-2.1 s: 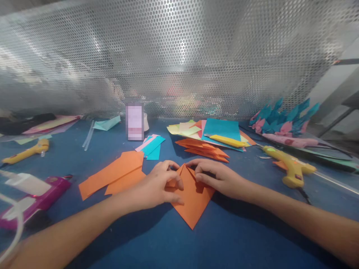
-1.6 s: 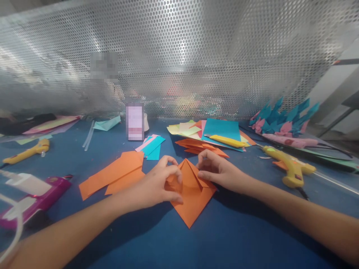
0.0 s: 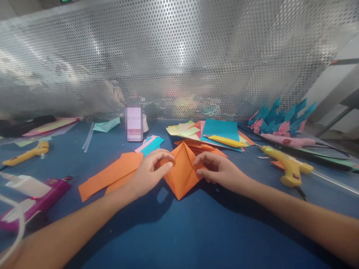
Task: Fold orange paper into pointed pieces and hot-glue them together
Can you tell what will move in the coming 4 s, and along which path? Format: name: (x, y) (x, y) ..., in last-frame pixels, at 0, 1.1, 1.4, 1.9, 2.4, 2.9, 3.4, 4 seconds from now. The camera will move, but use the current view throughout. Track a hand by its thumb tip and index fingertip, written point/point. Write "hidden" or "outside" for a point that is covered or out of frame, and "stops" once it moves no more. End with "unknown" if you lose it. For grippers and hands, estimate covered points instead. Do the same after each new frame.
orange origami paper: (182, 171) (186, 182) (186, 183) (185, 182) stops
left hand: (171, 162)/(174, 162) (177, 183)/(176, 184) (182, 184)/(180, 165) (183, 194)/(180, 163) (191, 203)/(179, 162) (184, 195)/(180, 163) (197, 195)/(178, 162) (171, 189)/(179, 166)
right hand: (195, 172)/(196, 166) (204, 174)/(197, 181) (198, 175)/(188, 174) (198, 176)/(196, 179) (194, 204)/(195, 182) (190, 202)/(195, 183) (192, 195)/(197, 181) (200, 171)/(198, 174)

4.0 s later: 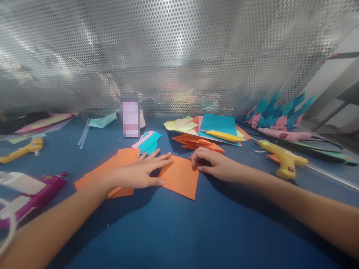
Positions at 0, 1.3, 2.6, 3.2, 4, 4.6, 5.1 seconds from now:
orange origami paper: (179, 176) (178, 172) (175, 170) stops
left hand: (168, 183)/(176, 161) (175, 188)/(177, 178) (155, 174)/(159, 179) (157, 174)/(160, 179) (163, 176)/(165, 180) (165, 176)/(186, 180) (164, 173)/(175, 175)
right hand: (197, 166)/(195, 169) (196, 171)/(186, 173) (193, 169)/(185, 169) (196, 168)/(186, 170) (201, 170)/(187, 168) (201, 172)/(184, 178) (200, 167)/(184, 169)

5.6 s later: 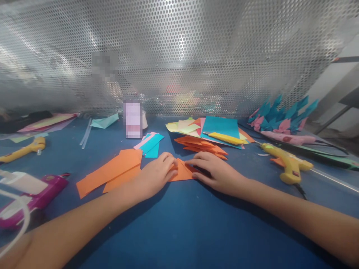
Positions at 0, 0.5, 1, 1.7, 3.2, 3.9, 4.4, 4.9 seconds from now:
left hand: (176, 169)/(175, 169) (176, 170)/(179, 158) (178, 168)/(176, 169) (175, 170)/(176, 175) (177, 174)/(178, 177) (178, 178)/(177, 179) (175, 179)/(179, 180) (170, 181)/(180, 183)
right hand: (193, 173)/(184, 165) (190, 171)/(182, 161) (192, 168)/(189, 166) (190, 170)/(191, 175) (192, 173)/(184, 172) (190, 176)/(186, 176) (192, 177)/(188, 176) (196, 174)/(189, 176)

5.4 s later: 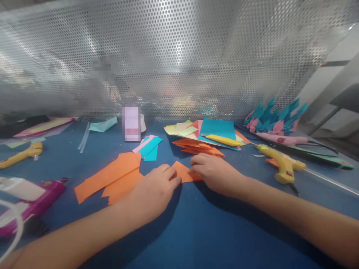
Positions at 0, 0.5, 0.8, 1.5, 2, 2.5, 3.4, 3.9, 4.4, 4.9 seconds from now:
orange origami paper: (182, 173) (185, 173) (186, 177) (190, 185) stops
pointed folded orange paper piece: (197, 144) (197, 147) (196, 148) (205, 162) (215, 164) (218, 165) (208, 186) (209, 186) (218, 197) (216, 197)
left hand: (173, 185)/(177, 189) (185, 183)/(192, 177) (183, 182)/(189, 185) (186, 188)/(186, 192) (184, 188)/(183, 193) (186, 189)/(184, 193) (187, 188)/(186, 191) (186, 188)/(184, 191) (189, 190)/(186, 191) (191, 193)/(186, 192)
right hand: (200, 169)/(191, 174) (203, 150)/(202, 149) (206, 151)/(204, 154) (217, 153)/(220, 155) (218, 170)/(211, 163) (220, 173)/(211, 156) (212, 190)/(207, 183) (217, 192)/(198, 174) (206, 190)/(201, 192) (206, 191)/(202, 192)

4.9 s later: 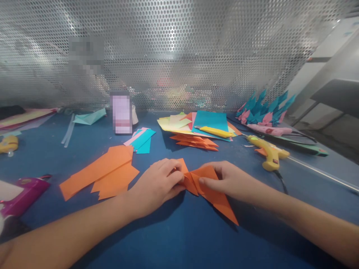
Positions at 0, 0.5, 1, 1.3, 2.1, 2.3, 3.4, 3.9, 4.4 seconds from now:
left hand: (185, 185)/(179, 183) (184, 184)/(183, 183) (184, 184)/(184, 185) (186, 183)/(185, 184) (188, 182)/(189, 183) (189, 183)/(188, 182) (190, 184)/(190, 186) stops
right hand: (200, 182)/(195, 183) (199, 179)/(189, 174) (199, 179)/(190, 176) (201, 179)/(197, 178) (210, 202)/(197, 185) (210, 200)/(196, 184) (212, 202)/(197, 187) stops

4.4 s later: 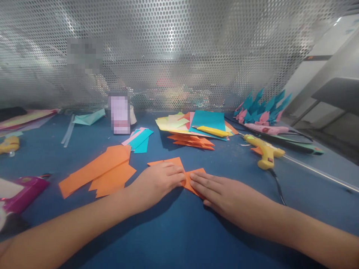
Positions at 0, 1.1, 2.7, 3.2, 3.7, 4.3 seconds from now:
orange origami paper: (176, 166) (177, 168) (177, 174) (176, 171) stops
pointed folded orange paper piece: (198, 183) (204, 192) (205, 188) stops
yellow hot glue gun: (265, 149) (265, 149) (272, 150) (262, 148) (245, 154) (214, 165)
left hand: (182, 183)/(185, 184) (184, 185)/(184, 188) (181, 181)/(183, 167) (181, 180)/(179, 174) (177, 179)/(173, 177) (176, 179)/(171, 177)
right hand: (203, 200)/(189, 186) (206, 204)/(188, 179) (268, 151)/(286, 157) (262, 155)/(280, 166) unknown

